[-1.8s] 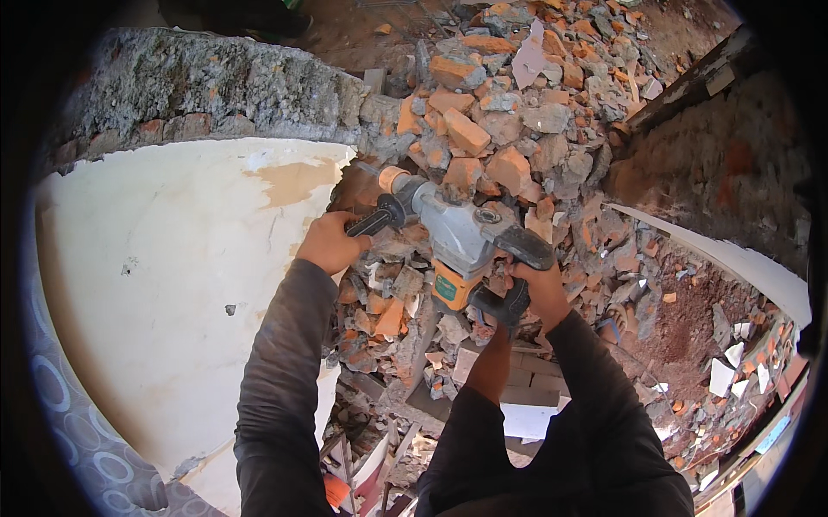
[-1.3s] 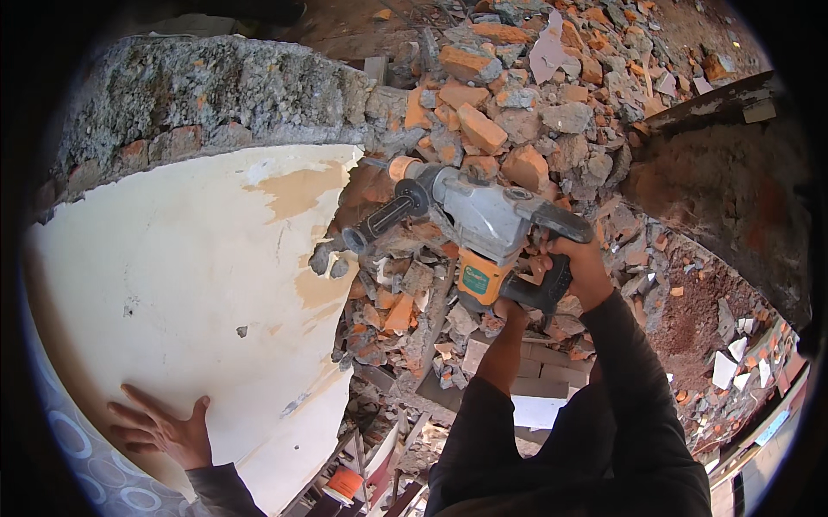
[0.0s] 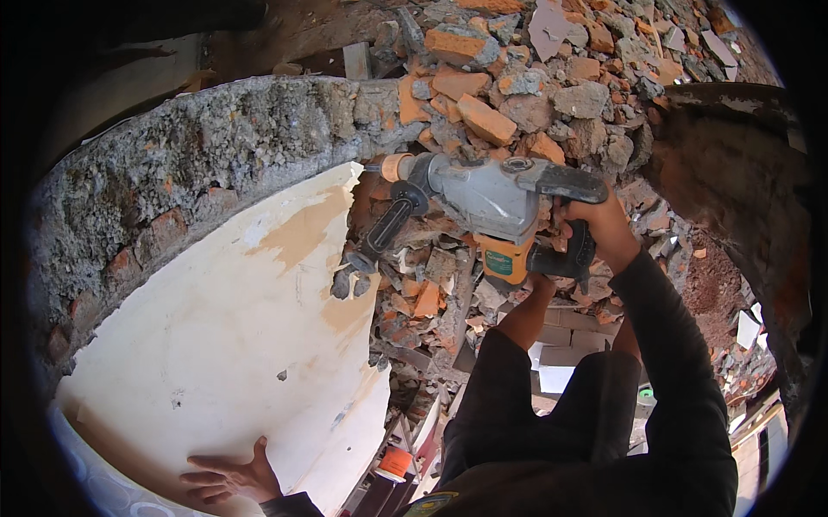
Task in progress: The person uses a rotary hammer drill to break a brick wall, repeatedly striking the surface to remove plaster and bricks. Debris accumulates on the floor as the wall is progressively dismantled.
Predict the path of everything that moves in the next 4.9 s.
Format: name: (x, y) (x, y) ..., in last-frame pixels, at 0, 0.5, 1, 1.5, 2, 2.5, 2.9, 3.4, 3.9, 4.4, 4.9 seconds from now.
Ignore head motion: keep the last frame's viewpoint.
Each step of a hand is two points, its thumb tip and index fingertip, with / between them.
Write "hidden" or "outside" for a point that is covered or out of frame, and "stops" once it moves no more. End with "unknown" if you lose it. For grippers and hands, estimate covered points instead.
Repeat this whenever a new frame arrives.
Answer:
grey and orange rotary hammer drill: (490, 198) (492, 200) (483, 198) (438, 200) (461, 225) (512, 258) (511, 244) (520, 276) (484, 255) (423, 273) (401, 263)
left hand: (264, 433)/(189, 458) (264, 435)/(186, 459) (259, 437)/(184, 461) (262, 439)/(187, 465) (259, 436)/(184, 461) (351, 386)/(285, 368) (450, 271)/(435, 253) (429, 300)/(414, 286) (403, 281)/(388, 259) (247, 486)/(210, 500) (274, 477)/(230, 465)
right hand: (563, 211)/(557, 198) (560, 210)/(556, 196) (550, 212)/(545, 200) (497, 220)/(497, 204) (517, 265)/(523, 235) (555, 310)/(563, 278) (553, 309)/(556, 285) (562, 351)/(569, 322) (527, 319)/(546, 285) (472, 326)/(481, 300) (443, 305)/(454, 285)

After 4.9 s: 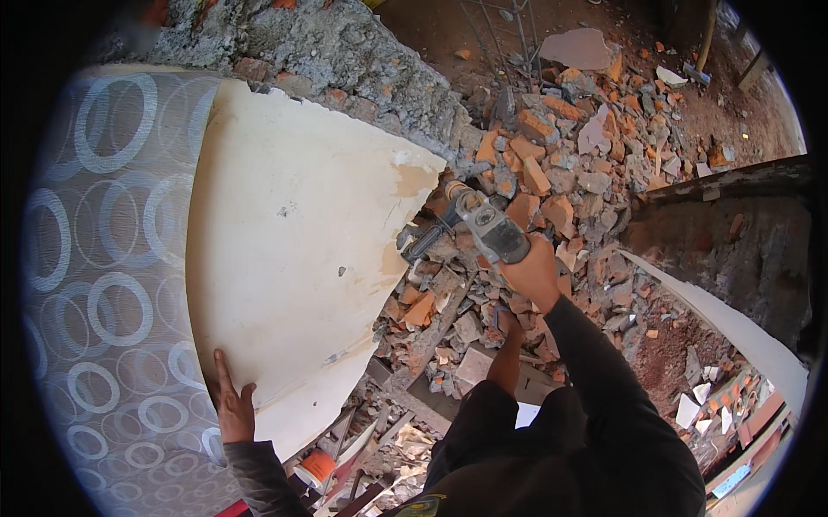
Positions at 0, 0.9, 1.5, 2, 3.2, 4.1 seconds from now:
grey and orange rotary hammer drill: (481, 220) (493, 212) (497, 206) (494, 210) (520, 267) (500, 226)
left hand: (245, 388)/(209, 350) (243, 387)/(206, 345) (241, 387)/(200, 348) (241, 387)/(201, 344) (468, 284)/(459, 279) (456, 253)/(446, 254)
right hand: (499, 251)/(504, 246) (510, 225)/(520, 217) (515, 213)/(526, 205) (511, 216)/(520, 216) (543, 318)/(550, 296) (519, 243)/(526, 236)

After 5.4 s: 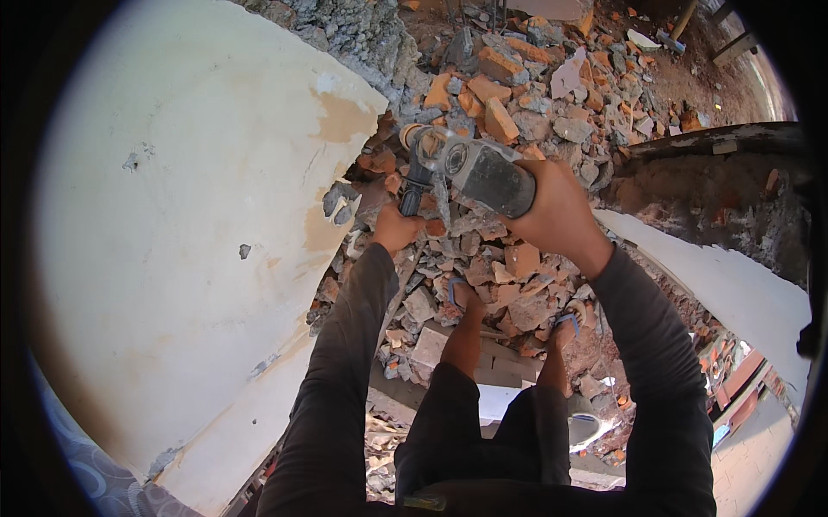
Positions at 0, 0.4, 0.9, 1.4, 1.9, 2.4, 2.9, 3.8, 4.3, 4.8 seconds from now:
grey and orange rotary hammer drill: (454, 163) (450, 147) (506, 208) (476, 207) (474, 201) (499, 259) (526, 355) (597, 386) (583, 394) (558, 405)
left hand: (422, 222)/(416, 221) (426, 214)/(420, 218) (433, 244)/(422, 240) (395, 215)/(385, 206) (397, 197)/(382, 190) (417, 262)/(407, 249) (459, 383)/(446, 371) (520, 411)/(499, 391) (529, 421)/(508, 411) (519, 419)/(508, 415)
right hand: (501, 209)/(506, 187) (493, 175)/(501, 163) (553, 246)/(559, 231) (521, 244)/(519, 232) (523, 230)/(522, 224) (545, 298)/(541, 282) (577, 379)/(572, 365) (640, 399)/(634, 393) (628, 407)/(623, 402) (605, 431)/(594, 419)

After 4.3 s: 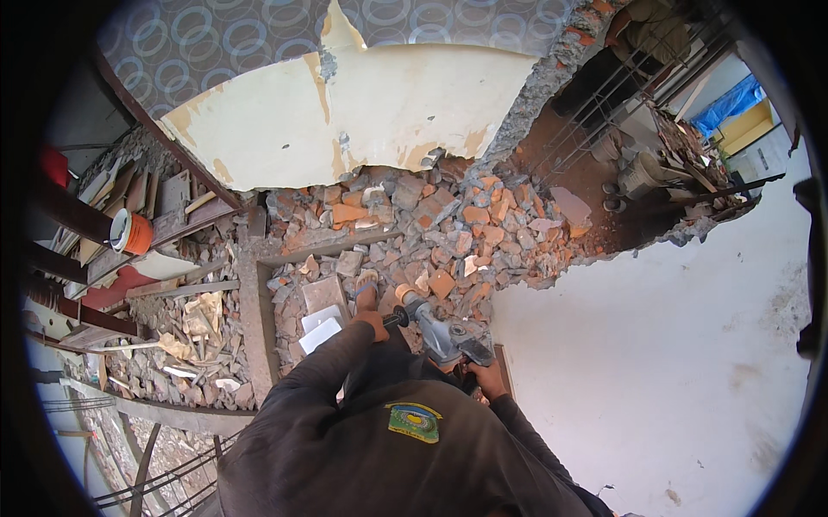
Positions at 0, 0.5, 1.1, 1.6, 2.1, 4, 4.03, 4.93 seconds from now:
grey and orange rotary hammer drill: (442, 337) (427, 326) (435, 333) (427, 332) (419, 331) (400, 331) (400, 328) (362, 243)
left hand: (389, 339)/(375, 329) (384, 330)/(373, 332) (384, 320)/(373, 309) (377, 321)/(369, 309) (370, 336)/(364, 328) (342, 344)/(335, 333) (341, 341)/(333, 330) (318, 251)/(313, 240)
right hand: (468, 365)/(466, 359) (453, 353)/(450, 340) (462, 354)/(457, 342) (457, 353)/(452, 348) (443, 356)/(441, 350) (437, 406)/(434, 379) (436, 403)/(434, 376) (372, 299)/(380, 280)

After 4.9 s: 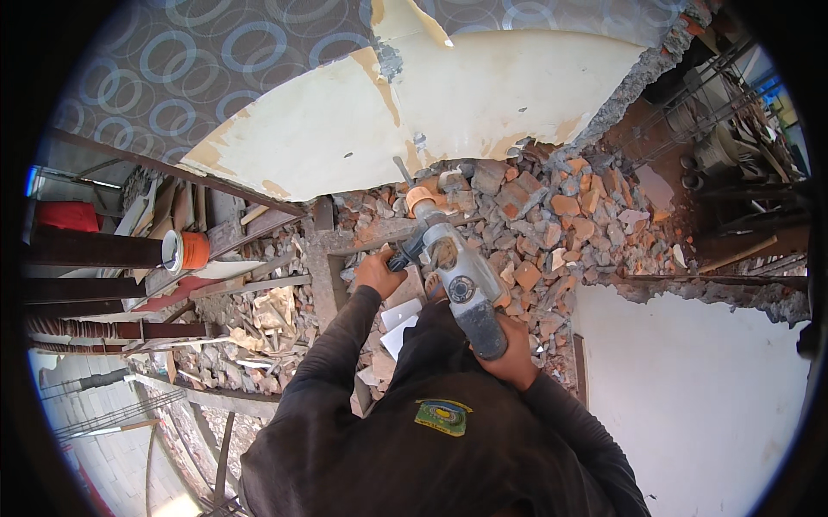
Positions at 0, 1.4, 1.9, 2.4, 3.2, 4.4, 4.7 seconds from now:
grey and orange rotary hammer drill: (457, 273) (433, 259) (427, 254) (430, 250) stops
left hand: (404, 274)/(397, 259) (385, 252)/(378, 242) (388, 238)/(376, 234) (391, 242)/(371, 231) stops
right hand: (475, 349)/(482, 327) (444, 329)/(454, 305) (439, 323)/(448, 302) (445, 313)/(454, 293) (440, 306)/(448, 287) (446, 298)/(454, 287) (448, 296)/(456, 286)

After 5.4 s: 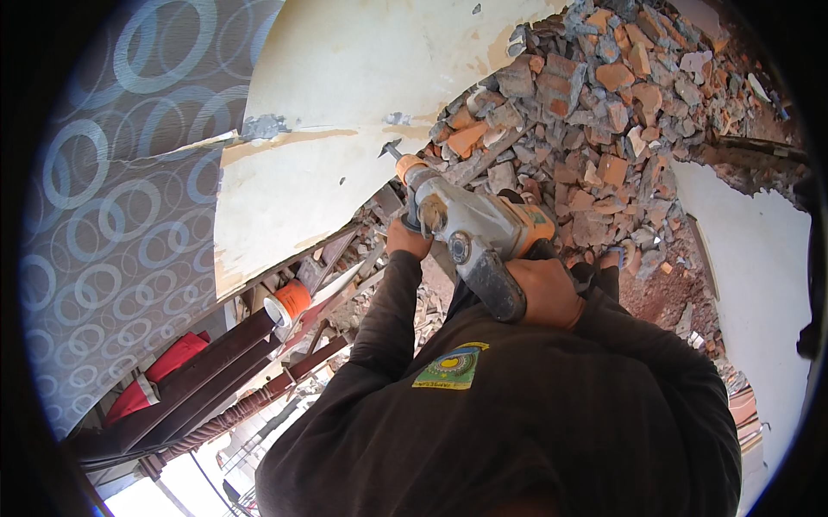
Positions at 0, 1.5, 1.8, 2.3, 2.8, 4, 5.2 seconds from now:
grey and orange rotary hammer drill: (470, 229) (468, 228) (465, 233) (469, 228) (467, 225) (492, 208) (494, 183)
left hand: (434, 227)/(418, 221) (432, 225)/(420, 224) (432, 224)/(420, 223) (433, 222)/(423, 220) (431, 222)/(422, 221) (445, 222)/(425, 214) (464, 200)/(453, 199)

